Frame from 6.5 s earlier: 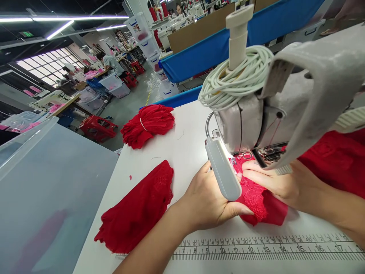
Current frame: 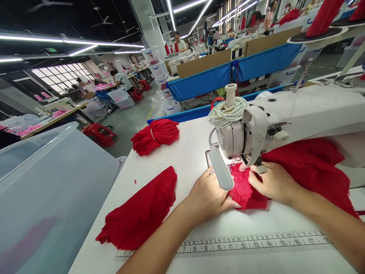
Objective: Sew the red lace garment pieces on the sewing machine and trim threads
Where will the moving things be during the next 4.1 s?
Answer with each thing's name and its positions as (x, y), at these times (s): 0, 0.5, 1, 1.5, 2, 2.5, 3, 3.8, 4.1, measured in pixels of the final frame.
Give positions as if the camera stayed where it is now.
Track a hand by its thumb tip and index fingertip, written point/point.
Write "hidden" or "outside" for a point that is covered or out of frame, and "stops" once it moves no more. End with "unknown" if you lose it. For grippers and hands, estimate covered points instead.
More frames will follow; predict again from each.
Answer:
red lace garment piece: (246, 189) (244, 191) (240, 194) (240, 201) (251, 247) (235, 230) (243, 228) (229, 204) (236, 213)
left hand: (247, 207)/(235, 183) (222, 194)/(225, 200) (228, 191)/(223, 195) (225, 191)/(227, 194) (237, 255)/(231, 251) (232, 215)/(232, 213) (237, 209)/(234, 218) (222, 187)/(231, 199) (235, 207)/(236, 200)

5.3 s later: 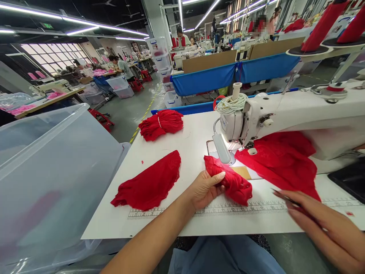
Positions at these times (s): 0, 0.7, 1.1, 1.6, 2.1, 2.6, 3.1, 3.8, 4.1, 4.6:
red lace garment piece: (231, 181) (227, 182) (226, 181) (237, 195) (242, 234) (250, 196) (253, 198) stops
thread snips: hidden (238, 181) (250, 198) (285, 186) (273, 177) (278, 193) (283, 188) (284, 185) stops
left hand: (228, 173)/(227, 173) (228, 174)/(229, 175) (226, 172)/(227, 178) (223, 182)/(214, 202) (249, 200)/(243, 205) (243, 174)/(237, 161) (231, 167)/(235, 165) (229, 167)/(234, 162) (222, 162)/(229, 164) (229, 168)/(234, 161)

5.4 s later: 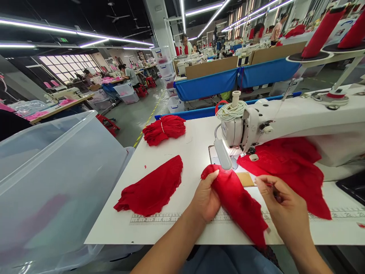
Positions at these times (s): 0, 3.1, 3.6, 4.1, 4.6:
red lace garment piece: (237, 200) (350, 196) (340, 195) (314, 187) (298, 172)
thread snips: (278, 195) hidden outside (357, 196) (329, 187)
left hand: (222, 170)/(227, 168) (288, 182)/(296, 175) (272, 179)/(282, 173) (284, 188)/(288, 186) (292, 168)/(289, 147)

